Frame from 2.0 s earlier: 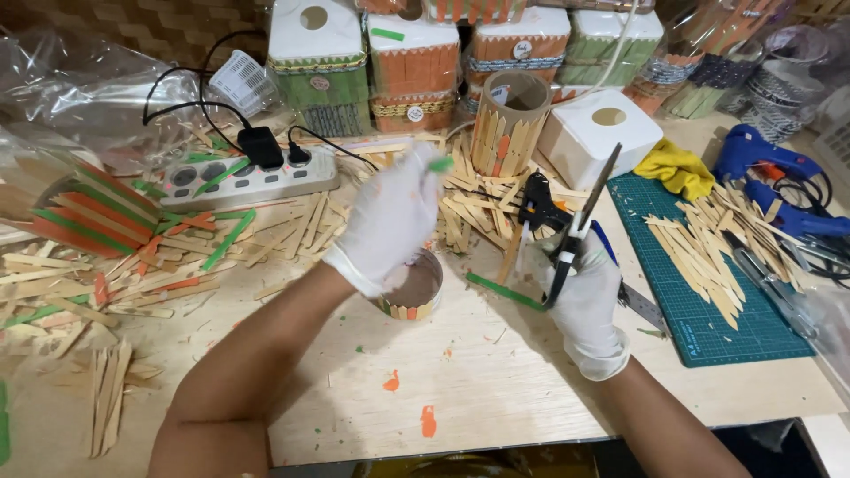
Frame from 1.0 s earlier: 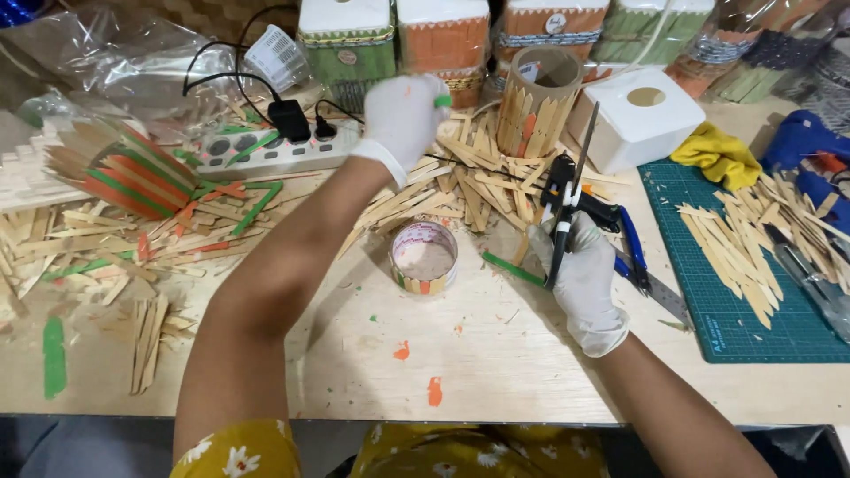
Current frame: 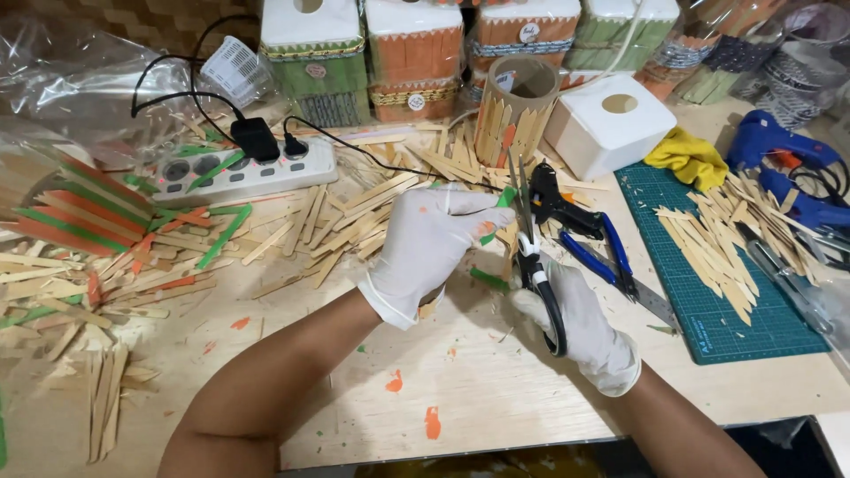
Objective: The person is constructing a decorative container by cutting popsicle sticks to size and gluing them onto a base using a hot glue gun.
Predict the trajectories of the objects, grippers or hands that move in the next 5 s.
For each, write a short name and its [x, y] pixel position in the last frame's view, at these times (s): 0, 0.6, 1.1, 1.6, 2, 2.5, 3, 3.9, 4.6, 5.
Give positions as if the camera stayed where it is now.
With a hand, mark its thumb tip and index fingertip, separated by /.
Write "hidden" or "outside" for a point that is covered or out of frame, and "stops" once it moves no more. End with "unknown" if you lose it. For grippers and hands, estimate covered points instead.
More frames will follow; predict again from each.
black and white scissors: [529, 252] [523, 248] [522, 250] [522, 252] [530, 244] [536, 250] [533, 265] [528, 262] [528, 259] [554, 248]
short green pointed stick: [498, 215] [502, 219] [500, 221] [497, 226] [505, 227] [514, 225] [523, 223] stops
left hand: [515, 224]/[505, 200] [515, 225]/[506, 209] [515, 225]/[507, 212] [512, 227]/[504, 214] [521, 221]/[513, 212] [491, 198]/[516, 210] [514, 233]/[514, 216] [514, 238]/[511, 227] [522, 236]/[520, 227] [520, 232]/[517, 219]
right hand: [503, 292]/[516, 287] [502, 289]/[516, 295] [507, 284]/[523, 297] [499, 278]/[516, 294] [509, 280]/[523, 296] [506, 290]/[520, 295] [498, 303]/[507, 292] [508, 312]/[515, 296] [509, 295]/[527, 300] [533, 292]/[522, 287]

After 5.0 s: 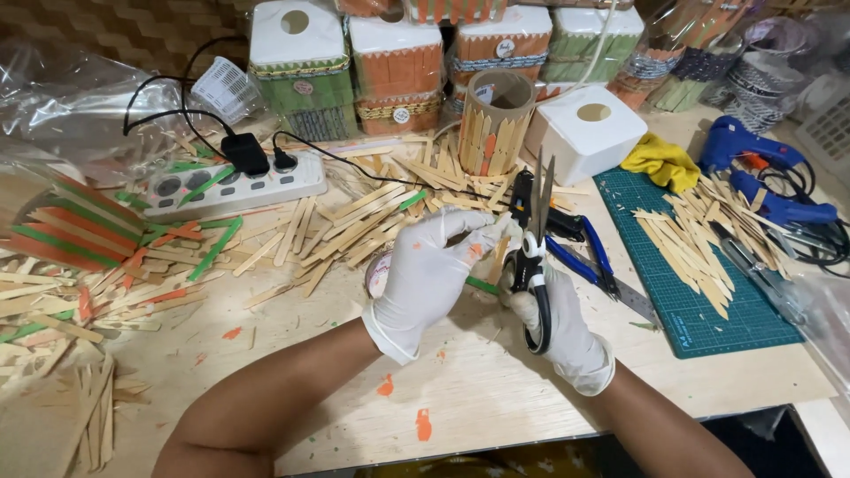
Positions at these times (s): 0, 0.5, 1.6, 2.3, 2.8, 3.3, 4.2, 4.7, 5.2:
black and white scissors: [533, 250] [516, 264] [571, 221] [592, 226] [578, 291] [550, 326] stops
black hot glue gun: [537, 208] [537, 208] [537, 208] [537, 208] [537, 208] [537, 208] [533, 198] [536, 205] [509, 235]
short green pointed stick: [497, 226] [500, 233] [519, 249] [522, 263] [489, 217] [453, 219] [434, 181] [449, 205] [441, 214]
left hand: [498, 234]/[495, 222] [503, 241]/[499, 225] [502, 250]/[513, 246] [494, 254]/[495, 243] [459, 216]/[464, 224] [437, 235]/[441, 223] [423, 189]/[420, 174] [435, 212]/[432, 193] [440, 225]/[437, 207]
right hand: [513, 292]/[505, 288] [506, 313]/[493, 301] [529, 257]/[524, 270] [534, 258]/[536, 261] [584, 316]/[596, 306] [581, 354]/[578, 317] [546, 215]/[542, 180] [525, 224]/[524, 215] [513, 256]/[514, 250]

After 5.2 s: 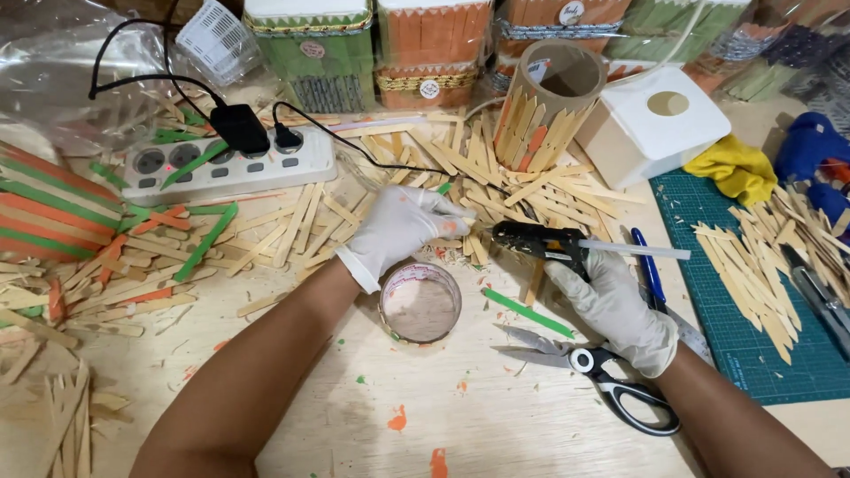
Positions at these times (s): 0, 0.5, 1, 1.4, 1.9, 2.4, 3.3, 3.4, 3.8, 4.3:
black hot glue gun: [545, 244] [543, 246] [541, 246] [540, 247] [539, 248] [533, 251] [574, 207] stops
short green pointed stick: [471, 222] [470, 228] [470, 229] [470, 229] [471, 230] [470, 229] [542, 248] [546, 249] [561, 275] [589, 256]
left hand: [469, 235]/[467, 212] [468, 237]/[466, 222] [467, 234]/[465, 222] [471, 239]/[464, 226] [472, 239]/[465, 228] [471, 240]/[466, 226] [519, 254]/[531, 241] [533, 263]/[540, 259] [561, 285]/[555, 281] [495, 285]/[508, 251]
right hand: [547, 270]/[548, 261] [546, 277]/[549, 262] [544, 273]/[547, 255] [537, 271]/[541, 250] [536, 272]/[542, 248] [534, 273]/[547, 255] [564, 255]/[560, 225] [545, 275]/[545, 241] [556, 291]/[561, 276] [571, 266]/[576, 274]

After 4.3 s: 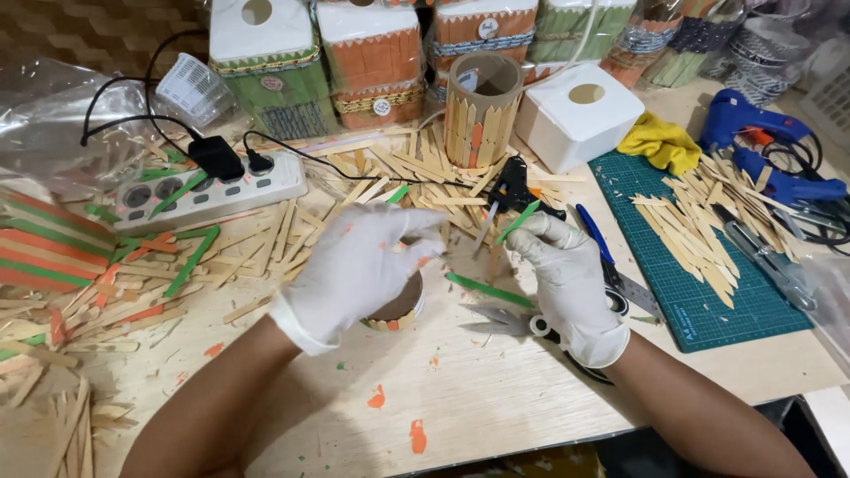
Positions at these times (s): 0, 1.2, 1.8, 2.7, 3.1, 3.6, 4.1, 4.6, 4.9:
short tape ring covered with sticks: [392, 296] [443, 278] stops
short green pointed stick: [518, 222] [462, 258] [457, 273] [455, 270] [454, 269] [455, 272] stops
left hand: [438, 254]/[447, 225] [439, 302]/[453, 271] [462, 315]/[458, 283] [457, 309]/[454, 277] [457, 312]/[453, 280] [454, 305]/[454, 279] [446, 297]/[444, 277] [455, 302]/[452, 282] [458, 306]/[456, 285]
right hand: [504, 232]/[511, 239] [479, 270]/[479, 260] [477, 278]/[479, 277] [475, 277]/[477, 272] [470, 277]/[475, 273] [465, 286]/[472, 278] [473, 270]/[482, 265] [461, 291]/[499, 275] [440, 294]/[488, 277]

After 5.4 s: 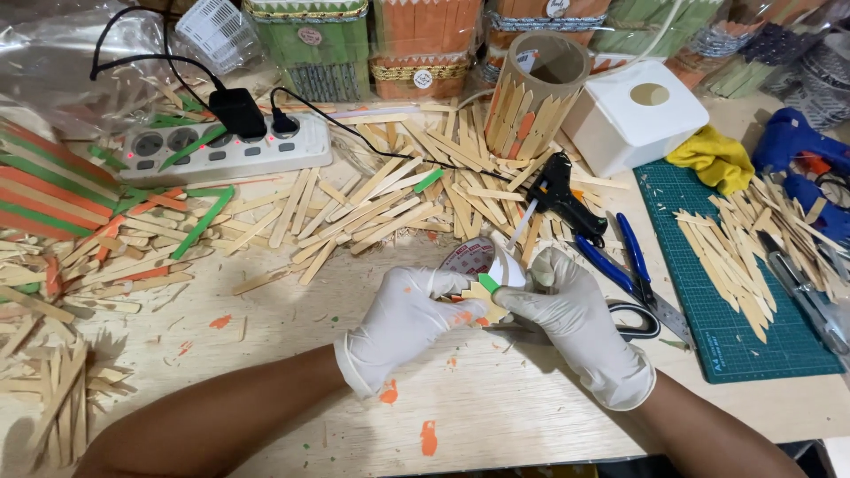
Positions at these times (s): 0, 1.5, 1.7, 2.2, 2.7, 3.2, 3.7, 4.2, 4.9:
short tape ring covered with sticks: [479, 280] [484, 286] [478, 283] [489, 304] [501, 298] [403, 275] [392, 263] [402, 278] [381, 291]
short green pointed stick: [491, 285] [499, 297] [493, 283] [527, 296] [545, 293] [442, 274] [427, 251] [437, 275] [414, 291]
left hand: [493, 317]/[492, 293] [490, 315]/[495, 297] [482, 301]/[480, 274] [480, 301]/[487, 270] [452, 309]/[467, 295] [370, 287]/[374, 275] [355, 274]/[359, 265] [364, 277]/[370, 269] [379, 311]/[385, 295]
right hand: [477, 298]/[527, 286] [663, 185]/[656, 185] [679, 172]/[675, 175] [501, 323]/[501, 257] [520, 318]/[526, 245] [530, 270]/[531, 229] [507, 275]/[516, 254] [514, 272]/[517, 249] [550, 246]/[555, 227]

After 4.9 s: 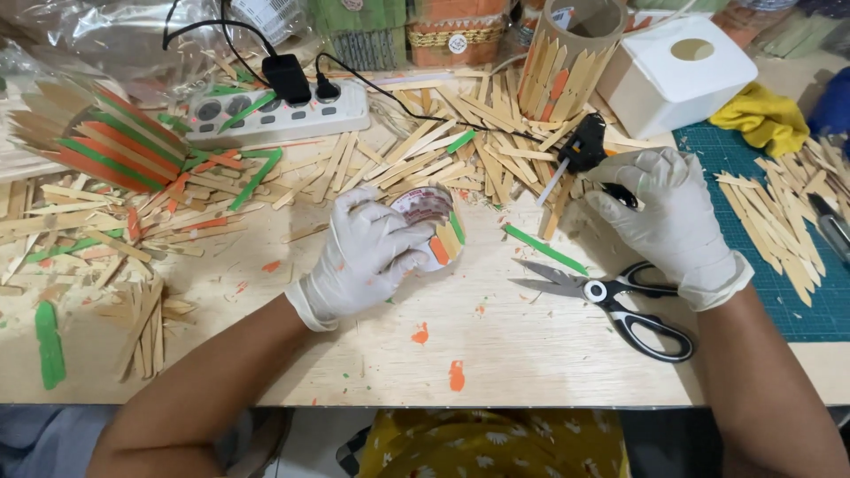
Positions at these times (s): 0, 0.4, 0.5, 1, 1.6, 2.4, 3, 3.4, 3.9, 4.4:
black and white scissors: [599, 291] [599, 291] [599, 291] [599, 291] [599, 291] [599, 291] [599, 291] [599, 291] [599, 296] [618, 297]
short tape ring covered with sticks: [426, 230] [443, 214] [449, 214] [458, 239] [419, 236] [425, 212] [459, 225] [459, 225] [439, 219] [442, 226]
short green pointed stick: [457, 228] [475, 192] [479, 190] [498, 240] [435, 266] [456, 217] [484, 248] [484, 248] [453, 246] [454, 252]
left hand: [423, 249]/[429, 236] [413, 237]/[425, 233] [407, 243]/[423, 234] [405, 245]/[442, 248] [366, 199]/[410, 196] [411, 236]/[403, 225] [401, 213]/[415, 157] [453, 255]/[440, 203] [430, 237]/[428, 244] [438, 198]/[460, 177]
right hand: [591, 197]/[597, 178] [594, 190]/[602, 167] [594, 188]/[600, 169] [593, 190]/[594, 176] [586, 195]/[585, 181] [581, 193]/[579, 186] [587, 191]/[587, 176] [635, 210]/[634, 195] [641, 338]/[640, 288] [670, 325]/[662, 291]

